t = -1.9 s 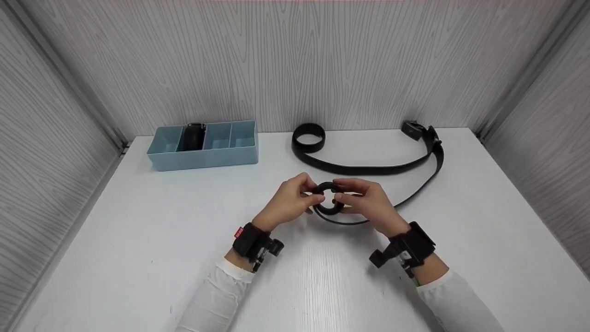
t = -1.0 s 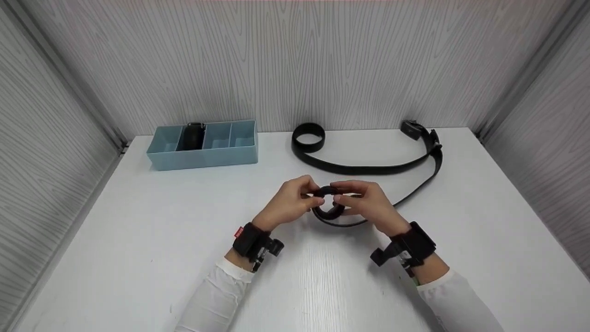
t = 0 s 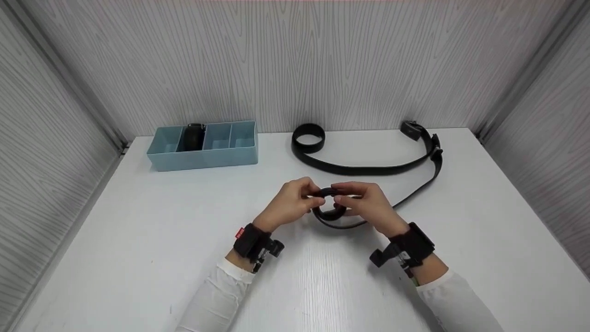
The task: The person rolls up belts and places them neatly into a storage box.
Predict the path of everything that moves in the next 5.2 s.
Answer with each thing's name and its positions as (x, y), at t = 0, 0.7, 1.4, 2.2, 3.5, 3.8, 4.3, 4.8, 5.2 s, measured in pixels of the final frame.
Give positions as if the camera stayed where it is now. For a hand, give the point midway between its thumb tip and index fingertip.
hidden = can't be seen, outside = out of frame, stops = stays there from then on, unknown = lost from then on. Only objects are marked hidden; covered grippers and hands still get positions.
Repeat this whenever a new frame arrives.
left hand: (319, 193) (316, 192) (311, 188) (310, 189) (312, 187) (310, 184) (311, 191) stops

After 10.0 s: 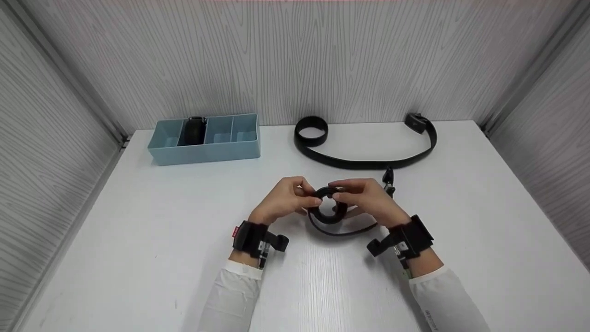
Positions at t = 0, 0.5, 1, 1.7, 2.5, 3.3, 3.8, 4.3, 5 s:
black belt with pin buckle: (328, 219) (328, 206) (329, 213) (328, 220) (325, 211) (327, 207) (326, 204) (325, 214) (324, 208)
left hand: (313, 194) (313, 184) (314, 188) (312, 194) (311, 188) stops
right hand: (328, 184) (333, 173) (330, 179) (328, 184) (328, 180) stops

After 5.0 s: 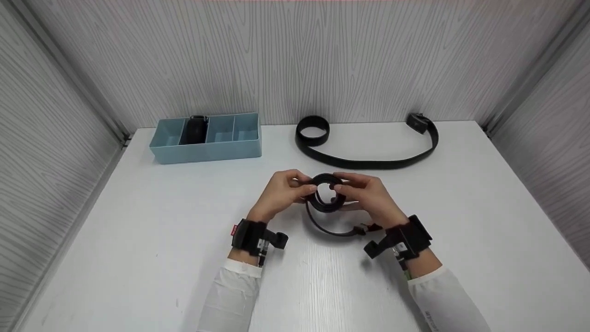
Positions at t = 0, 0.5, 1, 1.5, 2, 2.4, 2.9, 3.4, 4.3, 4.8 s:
black belt with pin buckle: (325, 207) (327, 207) (329, 215) (329, 204) (329, 216) (330, 204) (329, 219) (329, 206) (326, 206) (327, 213)

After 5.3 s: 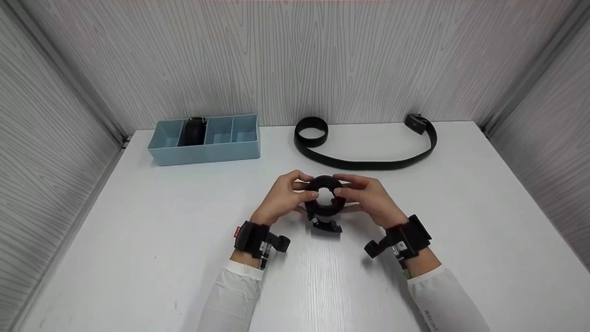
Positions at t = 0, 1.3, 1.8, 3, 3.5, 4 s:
black belt with pin buckle: (324, 209) (331, 191) (331, 192) (327, 186) (265, 130) (216, 114)
left hand: (313, 185) (321, 171) (320, 170) (324, 172) (259, 117) (210, 102)

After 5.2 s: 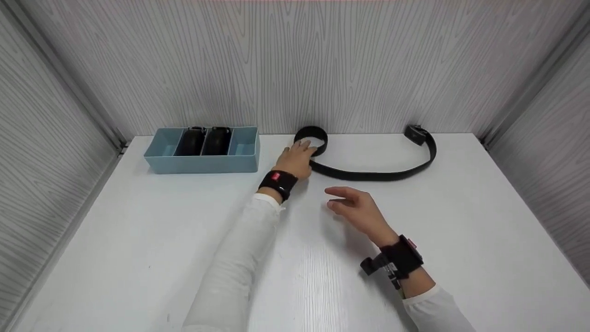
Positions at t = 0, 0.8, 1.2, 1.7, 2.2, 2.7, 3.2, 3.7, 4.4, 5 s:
black belt with block buckle: (360, 176) (335, 226) (328, 236) (329, 235) (332, 229) (331, 229) (323, 239) (324, 248) (326, 265) (341, 261)
left hand: (307, 151) (313, 225) (300, 200) (304, 203) (315, 200) (321, 198) (321, 198) (319, 194) (314, 195) (312, 189)
right hand: (323, 192) (331, 190) (323, 203) (324, 210) (339, 188) (339, 183) (328, 187) (325, 191) (333, 193) (328, 183)

